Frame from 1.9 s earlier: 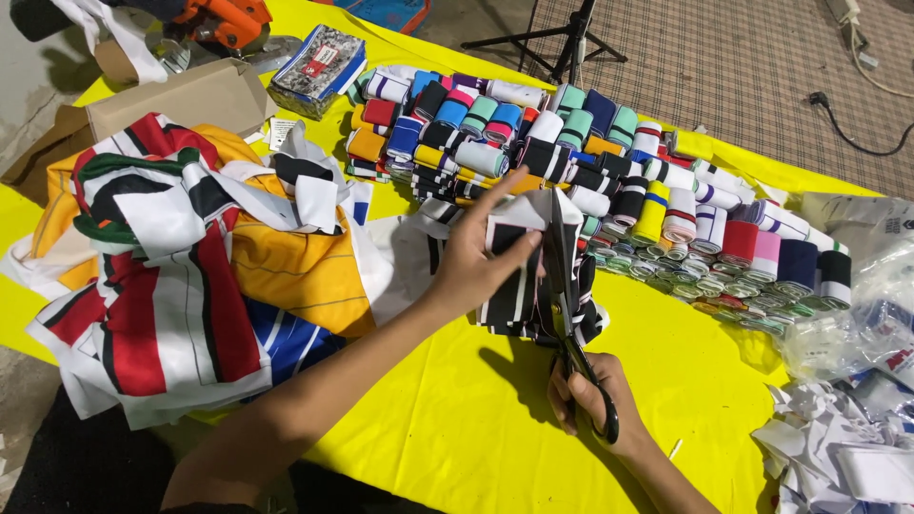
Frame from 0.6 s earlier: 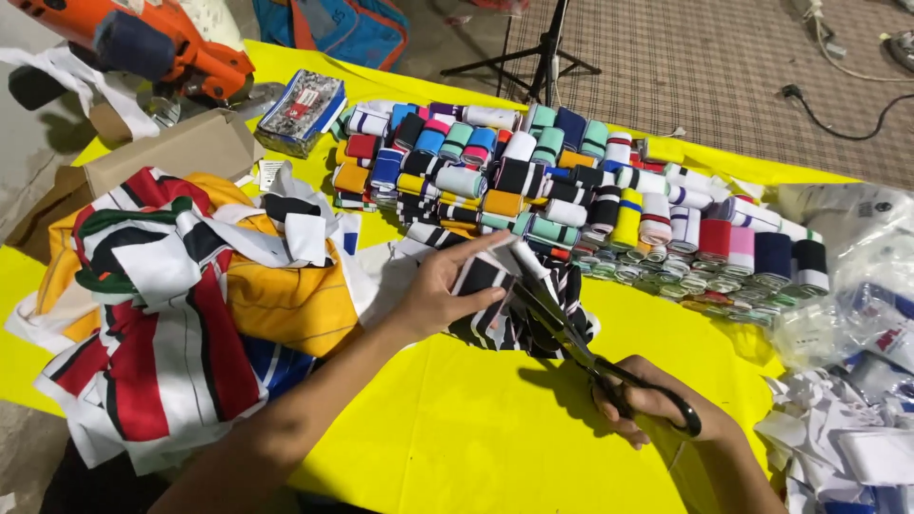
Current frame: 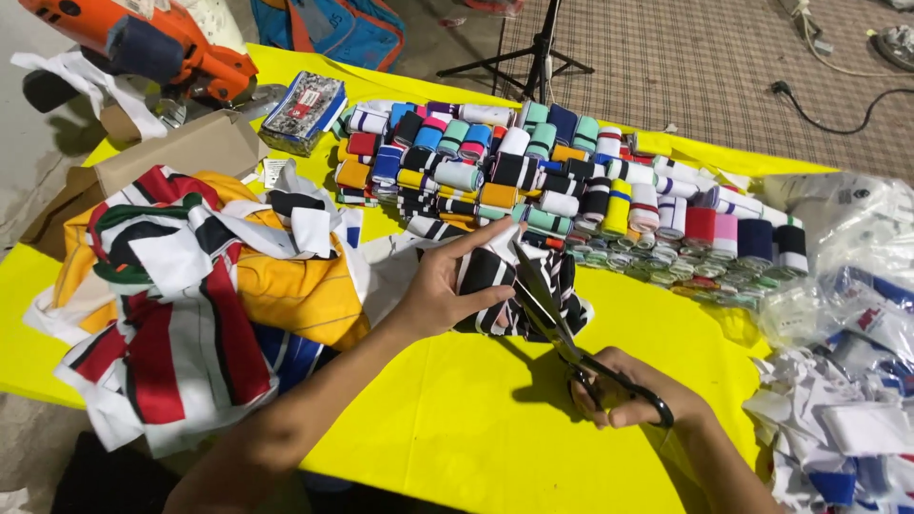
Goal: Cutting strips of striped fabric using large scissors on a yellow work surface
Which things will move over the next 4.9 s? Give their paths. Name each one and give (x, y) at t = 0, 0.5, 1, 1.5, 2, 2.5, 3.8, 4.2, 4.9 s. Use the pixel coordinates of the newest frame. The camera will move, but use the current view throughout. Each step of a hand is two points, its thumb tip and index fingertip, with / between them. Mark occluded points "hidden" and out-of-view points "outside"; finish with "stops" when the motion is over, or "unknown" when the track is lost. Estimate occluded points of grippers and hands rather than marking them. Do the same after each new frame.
black fabric strip with white stripes: (487, 283) (488, 313) (491, 310) (489, 304) (489, 303) (491, 304) (488, 306) (490, 306) (492, 314)
left hand: (510, 294)/(511, 221) (508, 291)/(526, 232) (516, 311)/(530, 257) (517, 311)/(530, 261) (517, 313)/(534, 258) (517, 314)/(535, 256) (512, 316)/(532, 256) (517, 313)/(535, 256) (517, 325)/(541, 269)
right hand: (610, 420)/(580, 408) (631, 428)/(601, 423) (618, 410)/(602, 415) (617, 404)/(602, 416) (622, 405)/(601, 420) (618, 404)/(601, 418) (590, 390)/(608, 416) (585, 389)/(608, 421) (596, 392)/(605, 418)

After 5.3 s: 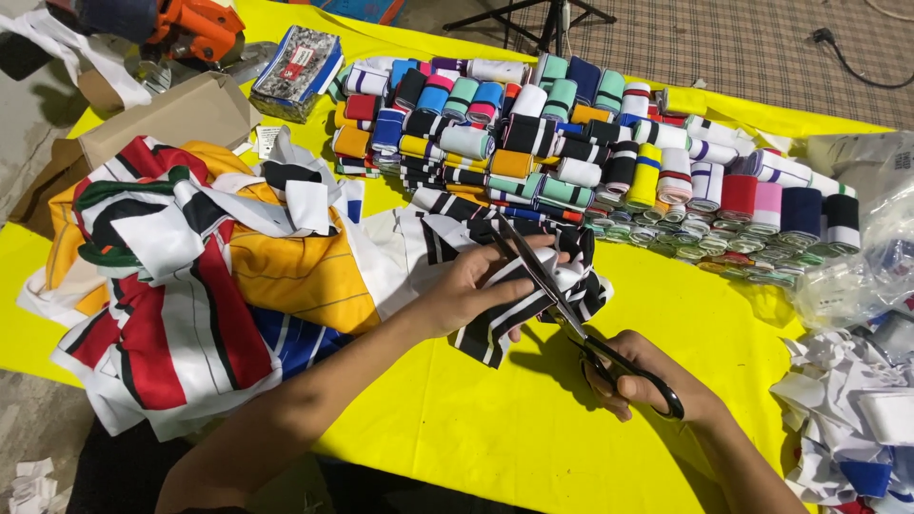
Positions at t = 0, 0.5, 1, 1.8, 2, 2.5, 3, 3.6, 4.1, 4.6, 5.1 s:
large black-handled scissors: (583, 334) (578, 330) (571, 326) (565, 327) (567, 331) (570, 338) (564, 324) (567, 324) (555, 322) stops
left hand: (527, 289)/(553, 240) (524, 272)/(534, 261) (522, 267)/(526, 252) (517, 266)/(523, 242) (516, 269)/(522, 253) (515, 268)/(517, 251) (517, 257)/(518, 240) (520, 255)/(529, 245) (519, 256)/(522, 249) stops
right hand: (616, 383)/(616, 404) (616, 379)/(607, 400) (601, 379)/(593, 400) (596, 385)/(587, 402) (603, 383)/(588, 406) (609, 384)/(598, 410) (569, 387)/(578, 388) (558, 381)/(579, 385) (575, 379)/(585, 396) (566, 378)/(583, 395) (562, 374)/(580, 398)

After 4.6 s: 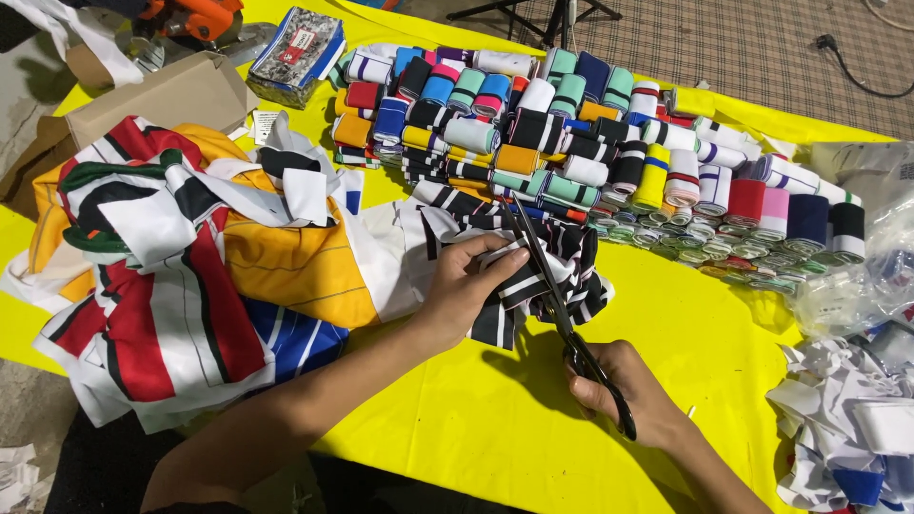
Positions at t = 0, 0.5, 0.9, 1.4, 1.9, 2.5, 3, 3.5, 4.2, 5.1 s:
large black-handled scissors: (568, 334) (566, 333) (565, 335) (598, 302) (567, 318) (579, 328) stops
black fabric strip with white stripes: (511, 293) (510, 292) (509, 291) (505, 282) (498, 287) (501, 292) (568, 275) (534, 341) (535, 310) (550, 314)
left hand: (522, 255)/(525, 252) (523, 253)/(525, 251) (521, 254)/(524, 252) (512, 250)/(513, 242) (512, 235)/(522, 252) (494, 226)/(516, 244) (520, 263)/(541, 341) (530, 276)/(545, 276) (532, 280)/(557, 277) (534, 292)/(550, 246)
right hand: (567, 383)/(583, 399) (564, 378)/(579, 403) (559, 372)/(585, 412) (578, 350)/(622, 363) (608, 367)/(594, 325) (503, 340)/(506, 346) (617, 269)/(616, 302) (538, 374)/(535, 393) (562, 309)/(547, 327) (589, 322)/(585, 332)

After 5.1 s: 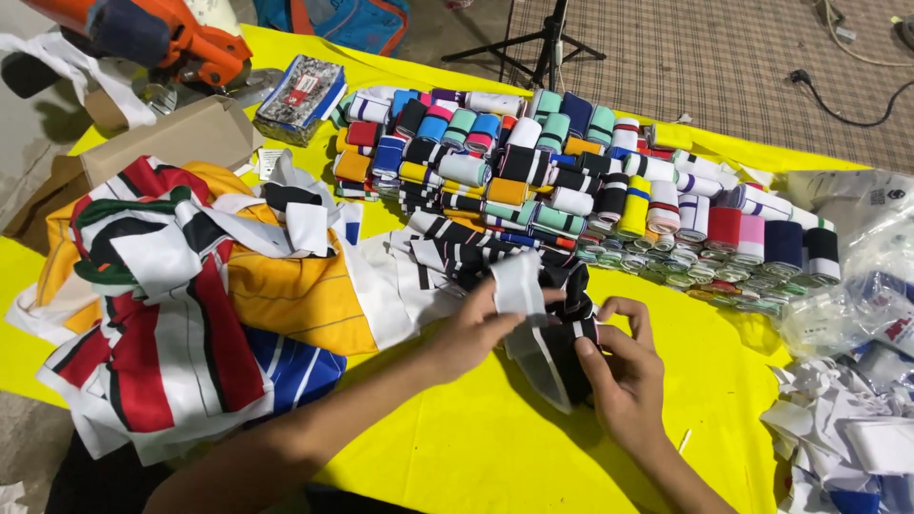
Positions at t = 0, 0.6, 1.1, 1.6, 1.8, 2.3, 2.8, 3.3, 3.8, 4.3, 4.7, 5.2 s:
black fabric strip with white stripes: (543, 336) (546, 348) (542, 349) (539, 354) (541, 359) (546, 366) (541, 358) (540, 354) (539, 361) (542, 362) (547, 364) (544, 312)
left hand: (527, 315)/(541, 270) (537, 323)/(563, 312) (537, 321)/(550, 311) (542, 333)/(551, 323) (544, 334)/(563, 305) (552, 351)/(573, 318) (543, 334)/(551, 328) (544, 338)/(545, 331) (541, 343)/(540, 337) (536, 349)/(533, 342) (544, 344)/(549, 337) (543, 251)/(548, 262)
right hand: (581, 342)/(577, 353) (561, 339)/(552, 354) (559, 343)/(552, 316) (560, 339)/(559, 346) (566, 340)/(561, 349) (567, 341)/(560, 327) (558, 341)/(558, 344) (550, 351)/(556, 350) (556, 348)/(552, 368) (561, 343)/(555, 365) (567, 350)/(556, 366) (544, 358)/(552, 361)

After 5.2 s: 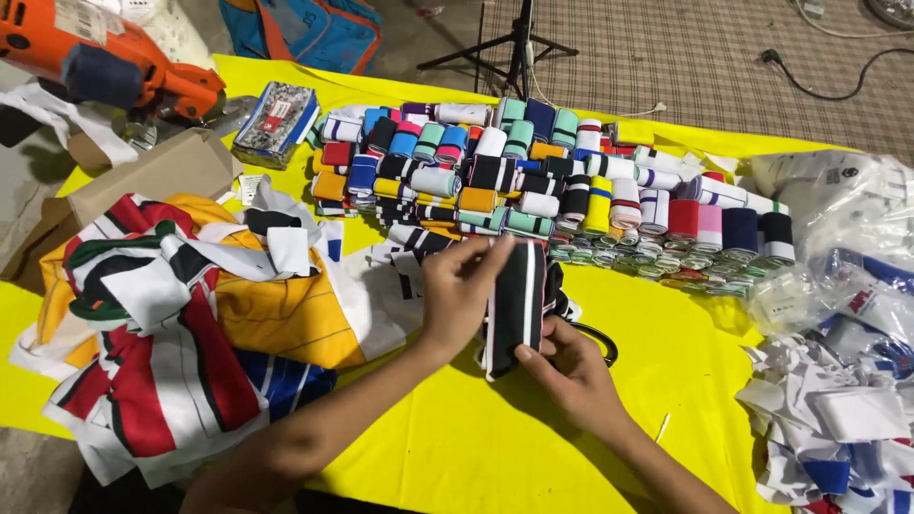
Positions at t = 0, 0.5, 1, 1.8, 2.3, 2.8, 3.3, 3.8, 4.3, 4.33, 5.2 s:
black fabric strip with white stripes: (514, 307) (496, 305) (498, 290) (524, 322) (532, 325) (533, 325) (535, 326) (535, 323) (517, 363) (515, 363) (517, 330)
left hand: (505, 251)/(514, 260) (427, 221)/(440, 226) (409, 220)/(419, 215) (497, 289)/(501, 274) (533, 321)/(537, 304) (534, 325)/(540, 308) (536, 327)/(541, 308) (543, 332)/(546, 315) (538, 362)/(551, 326) (540, 361)/(551, 332) (515, 294)/(552, 310)
right hand: (520, 351)/(527, 353) (545, 368)/(537, 371) (570, 339)/(568, 339) (565, 320)/(561, 327) (546, 306)/(536, 307) (553, 305)/(540, 305) (554, 305)/(541, 304) (549, 309)/(537, 308) (534, 339)/(528, 328) (537, 333)/(530, 321) (542, 312)/(534, 285)

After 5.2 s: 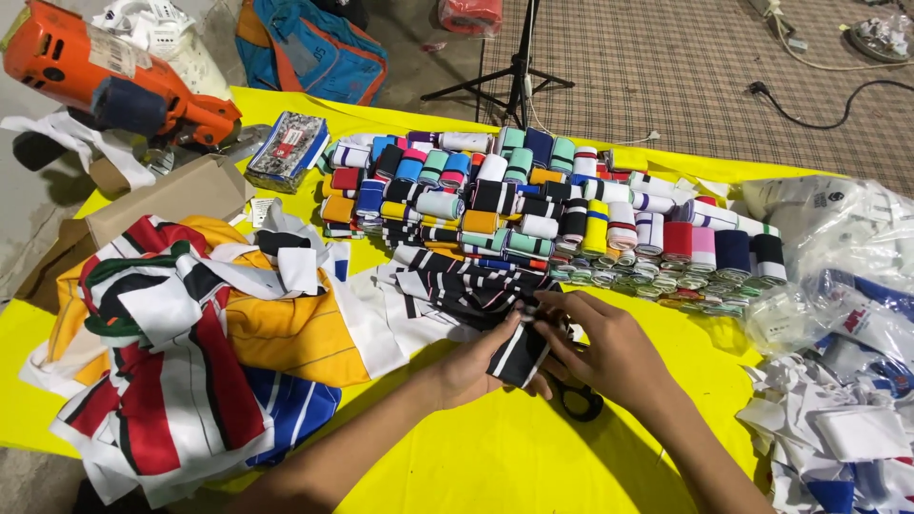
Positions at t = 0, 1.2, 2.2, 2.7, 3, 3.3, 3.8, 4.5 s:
black fabric strip with white stripes: (518, 350) (529, 337) (543, 365) (518, 389) stops
left hand: (516, 315)/(553, 331) (507, 312)/(528, 367) (516, 384)/(510, 397) (540, 383)/(515, 375) (528, 318)/(530, 305) (518, 308)/(522, 300) stops
right hand: (543, 332)/(535, 306) (565, 322)/(555, 305) (595, 313)/(576, 319) (541, 320)/(534, 320) (543, 316)/(533, 311) (543, 323)/(536, 310) (550, 314)/(537, 305) (546, 322)/(533, 312)

